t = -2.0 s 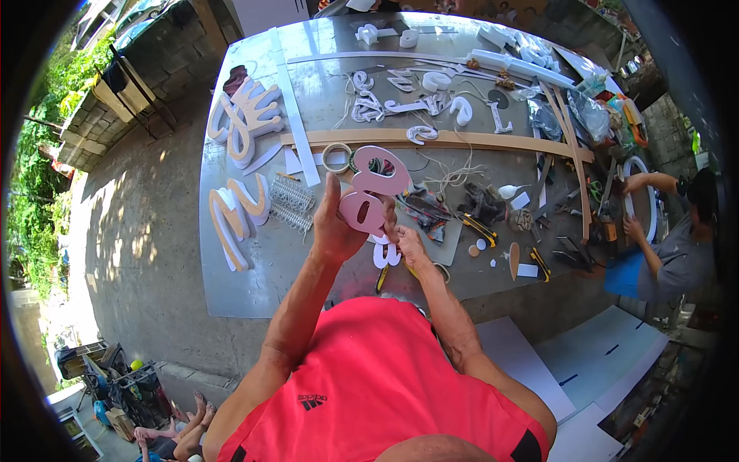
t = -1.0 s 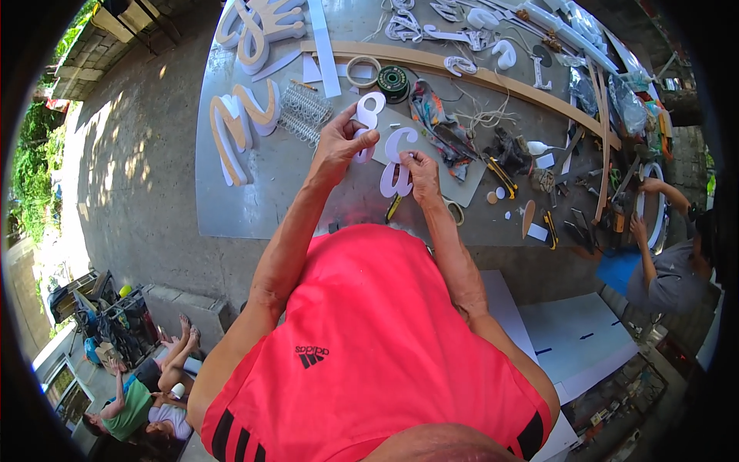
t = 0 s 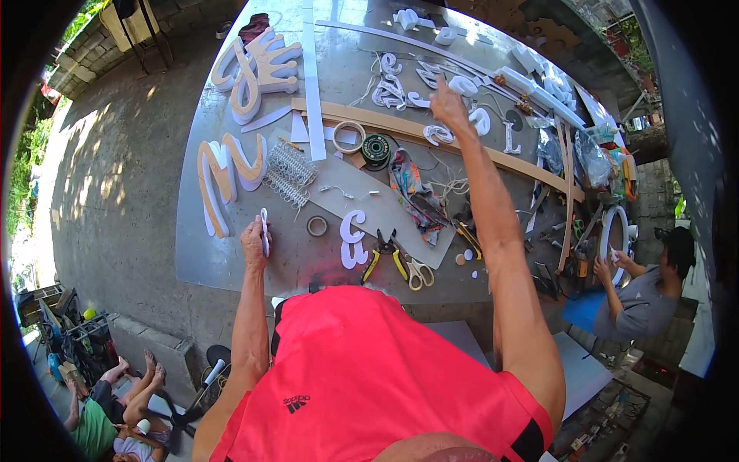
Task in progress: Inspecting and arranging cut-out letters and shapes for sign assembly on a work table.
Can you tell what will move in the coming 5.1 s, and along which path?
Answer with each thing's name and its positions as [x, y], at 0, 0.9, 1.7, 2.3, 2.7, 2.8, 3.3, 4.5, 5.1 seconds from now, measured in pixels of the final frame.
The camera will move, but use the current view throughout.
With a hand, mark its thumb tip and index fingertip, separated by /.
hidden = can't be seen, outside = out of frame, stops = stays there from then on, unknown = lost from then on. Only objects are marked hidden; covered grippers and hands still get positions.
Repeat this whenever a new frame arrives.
flat white joined 'oa' letter cut-out: [264, 232] [268, 232] [281, 235] [281, 240] [272, 235] [253, 248] stops
flat white letter 'c' cut-out: [352, 224] [352, 224] [352, 224] [353, 223] [349, 226] [331, 225] [317, 164] [304, 123] [289, 180]
thick white 3D letter 'c': [463, 85] [463, 85] [463, 85] [463, 85] [463, 85] [463, 85] [465, 87] [393, 83] [318, 172]
left hand: [258, 217]/[270, 226] [262, 218]/[272, 230] [280, 231]/[279, 223] [283, 234]/[282, 222] [296, 230]/[294, 223] [312, 219]/[322, 223] [297, 151]/[324, 151] [282, 123]/[300, 108] [270, 183]/[280, 143]
right hand: [430, 98]/[439, 80] [429, 71]/[430, 59] [373, 246]/[375, 236] [357, 244]/[360, 235] [347, 244]/[350, 239] [337, 243]/[336, 237] [434, 81]/[437, 70] [374, 65]/[377, 66] [282, 207]/[293, 151]

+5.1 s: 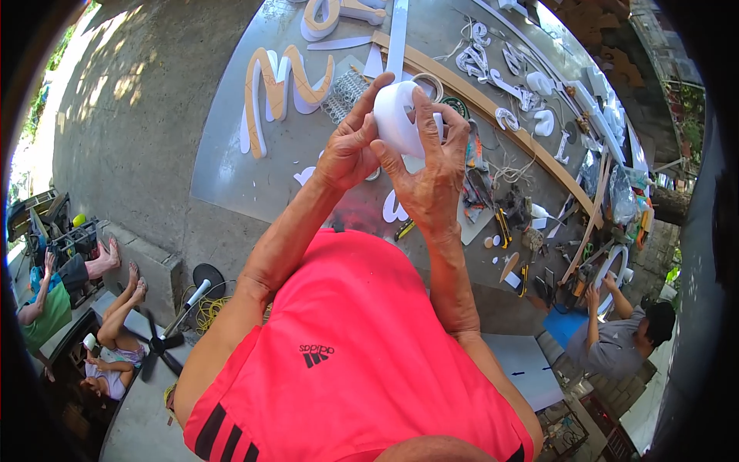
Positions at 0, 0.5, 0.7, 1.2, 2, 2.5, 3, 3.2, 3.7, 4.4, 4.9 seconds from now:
flat white letter 'c' cut-out: [387, 119] hidden hidden hidden hidden hidden hidden hidden hidden [249, 194] [246, 195]
thick white 3D letter 'c': [405, 118] [382, 149] [383, 153] [389, 160] [370, 187] [305, 205] [287, 223] [290, 225] [298, 227] [253, 185] [252, 184]
left hand: [371, 115]/[384, 75] [340, 130]/[381, 96] [340, 134]/[381, 99] [342, 139]/[392, 110] [345, 161]/[378, 152] [296, 210]/[303, 187] [277, 228]/[286, 199] [283, 230]/[289, 197] [293, 236]/[294, 198] [254, 189]/[250, 170] [247, 183]/[241, 171]
right hand: [378, 147]/[419, 93] [384, 187]/[408, 141] [388, 192]/[408, 149] [384, 221]/[418, 127] [365, 207]/[379, 140] [315, 218]/[318, 159] [312, 204]/[302, 184] [317, 203]/[306, 185] [323, 201]/[314, 182] [265, 206]/[259, 196] [266, 202]/[259, 196]

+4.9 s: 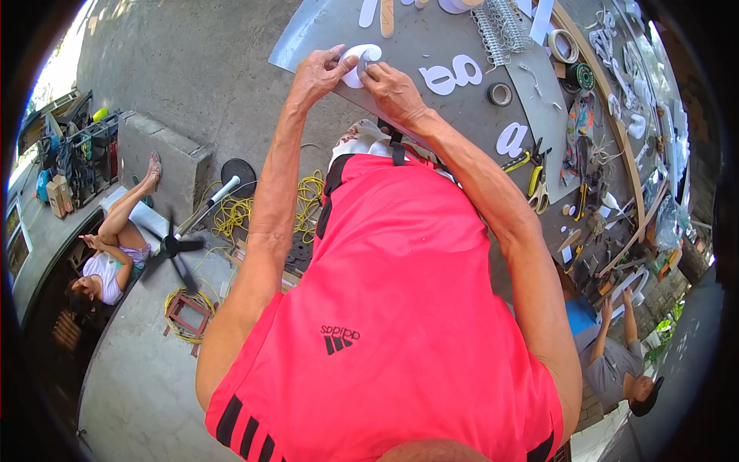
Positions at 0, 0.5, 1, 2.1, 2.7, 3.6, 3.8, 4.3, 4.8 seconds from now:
flat white letter 'a' cut-out: [512, 140] [512, 140] [512, 140] [512, 140] [510, 138] [504, 127] [501, 102] [501, 72] [518, 49]
thick white 3D letter 'c': [361, 62] [455, 78] [544, 97] [544, 80] [548, 79] [548, 79] [548, 79] [546, 74] [606, 21]
left hand: [354, 60]/[342, 49] [350, 74]/[339, 51] [346, 64]/[337, 48] [415, 78]/[415, 63] [442, 88]/[445, 71] [496, 130]/[494, 117] [500, 100]/[493, 98] [498, 58]/[493, 70] [517, 31]/[513, 46]
right hand: [372, 87]/[366, 79] [456, 106]/[457, 95] [534, 120]/[540, 112] [543, 95]/[541, 87] [521, 125]/[521, 115] [517, 115]/[522, 109] [525, 103]/[545, 91] [531, 93]/[543, 83] [600, 32]/[605, 27]

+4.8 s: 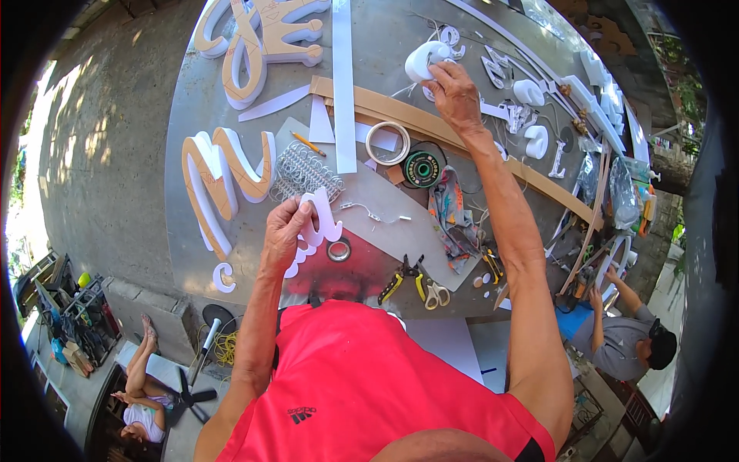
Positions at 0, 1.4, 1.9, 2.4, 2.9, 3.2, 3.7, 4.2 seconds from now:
flat white letter 'a' cut-out: [319, 217] [312, 149] [305, 206] [302, 289] [304, 293] [317, 316] hidden hidden
thick white 3D letter 'c': [427, 61] [527, 92] stops
thick white 3D letter 'a': hidden outside [341, 175] [326, 266] [332, 292] [332, 305] [310, 283] [316, 304]
left hand: [305, 204]/[313, 217] [295, 150]/[302, 142] [264, 197]/[299, 180] [285, 261]/[310, 242] [288, 250]/[325, 252] [327, 303]/[346, 272] [302, 304]/[297, 244] [283, 312]/[286, 260]
right hand: [427, 81]/[432, 68] outside [357, 199]/[371, 144] [341, 284]/[347, 244] [353, 315]/[319, 290] [361, 311]/[315, 295] [328, 311]/[343, 263] [336, 329]/[345, 282]

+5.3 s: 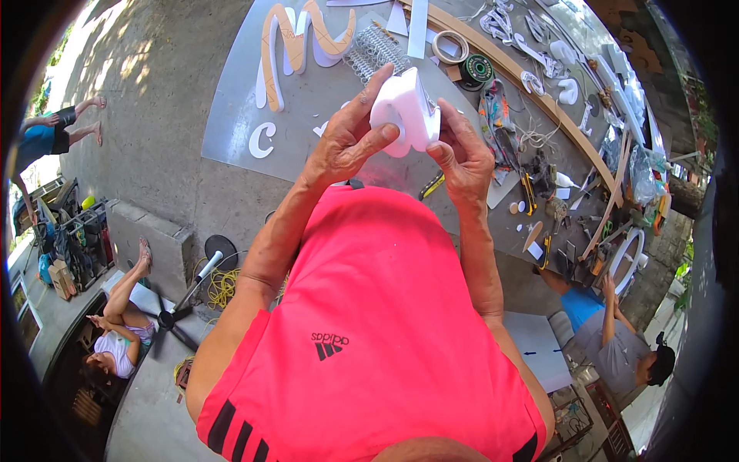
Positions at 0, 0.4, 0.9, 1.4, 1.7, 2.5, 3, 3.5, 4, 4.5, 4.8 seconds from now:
flat white letter 'a' cut-out: hidden hidden hidden hidden [294, 165] [296, 146] [305, 139] stops
thick white 3D letter 'a': [405, 112] [409, 113] [399, 115] [324, 151] [305, 151] [312, 143] [438, 121] [546, 37] [526, 3] hidden hidden
left hand: [396, 129]/[386, 70] [400, 131]/[390, 72] [394, 103]/[401, 96] [317, 144]/[325, 131] [297, 143]/[304, 133] [301, 138]/[299, 122] [298, 142]/[300, 120] [293, 146]/[295, 128] [290, 147]/[290, 133] [282, 153]/[281, 135] [299, 146]/[296, 129]
right hand: [431, 144]/[442, 102] [433, 145]/[444, 105] [430, 126]/[416, 119] [346, 173]/[345, 139] [320, 169]/[309, 159] [320, 163]/[322, 133] [437, 140]/[455, 117] [544, 41]/[556, 41] [522, 3]/[536, 3] [479, 8]/outside [472, 9]/outside

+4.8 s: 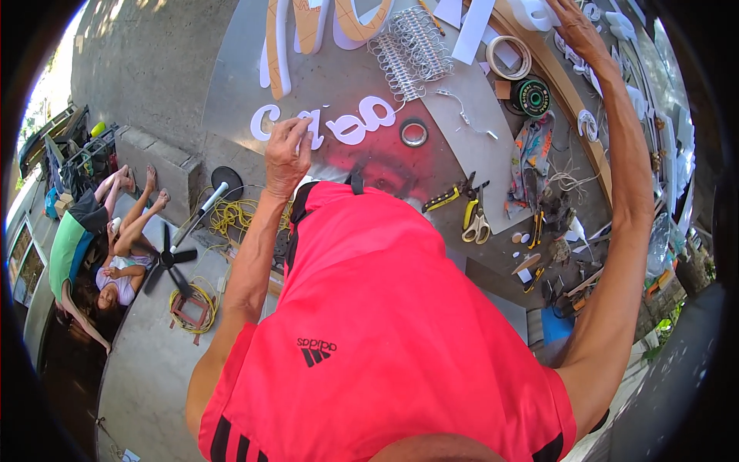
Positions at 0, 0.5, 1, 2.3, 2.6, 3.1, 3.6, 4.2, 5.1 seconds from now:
flat white joined 'oa' letter cut-out: [360, 120] [370, 111] [380, 138] [386, 205] [382, 209] [382, 209] [366, 231] [358, 253] [370, 234]
thick white 3D joined 'oa' letters: [533, 12] [551, 106] [432, 185] [409, 204] [410, 208] [407, 207] [401, 223] [399, 242] [407, 235]
left hand: [307, 135]/[306, 117] [366, 134]/[358, 103] [383, 143]/[395, 143] [412, 199]/[428, 198] [413, 199]/[429, 206] [411, 197]/[418, 212] [397, 245]/[422, 203] [385, 273]/[413, 223] [402, 265]/[419, 224]
right hand: [559, 21]/outside [528, 127]/[564, 108] [460, 196]/[463, 172] [449, 200]/[440, 170] [448, 201]/[445, 169] [445, 203]/[444, 170] [446, 232]/[452, 185] [427, 256]/[446, 215] [442, 239]/[448, 200]

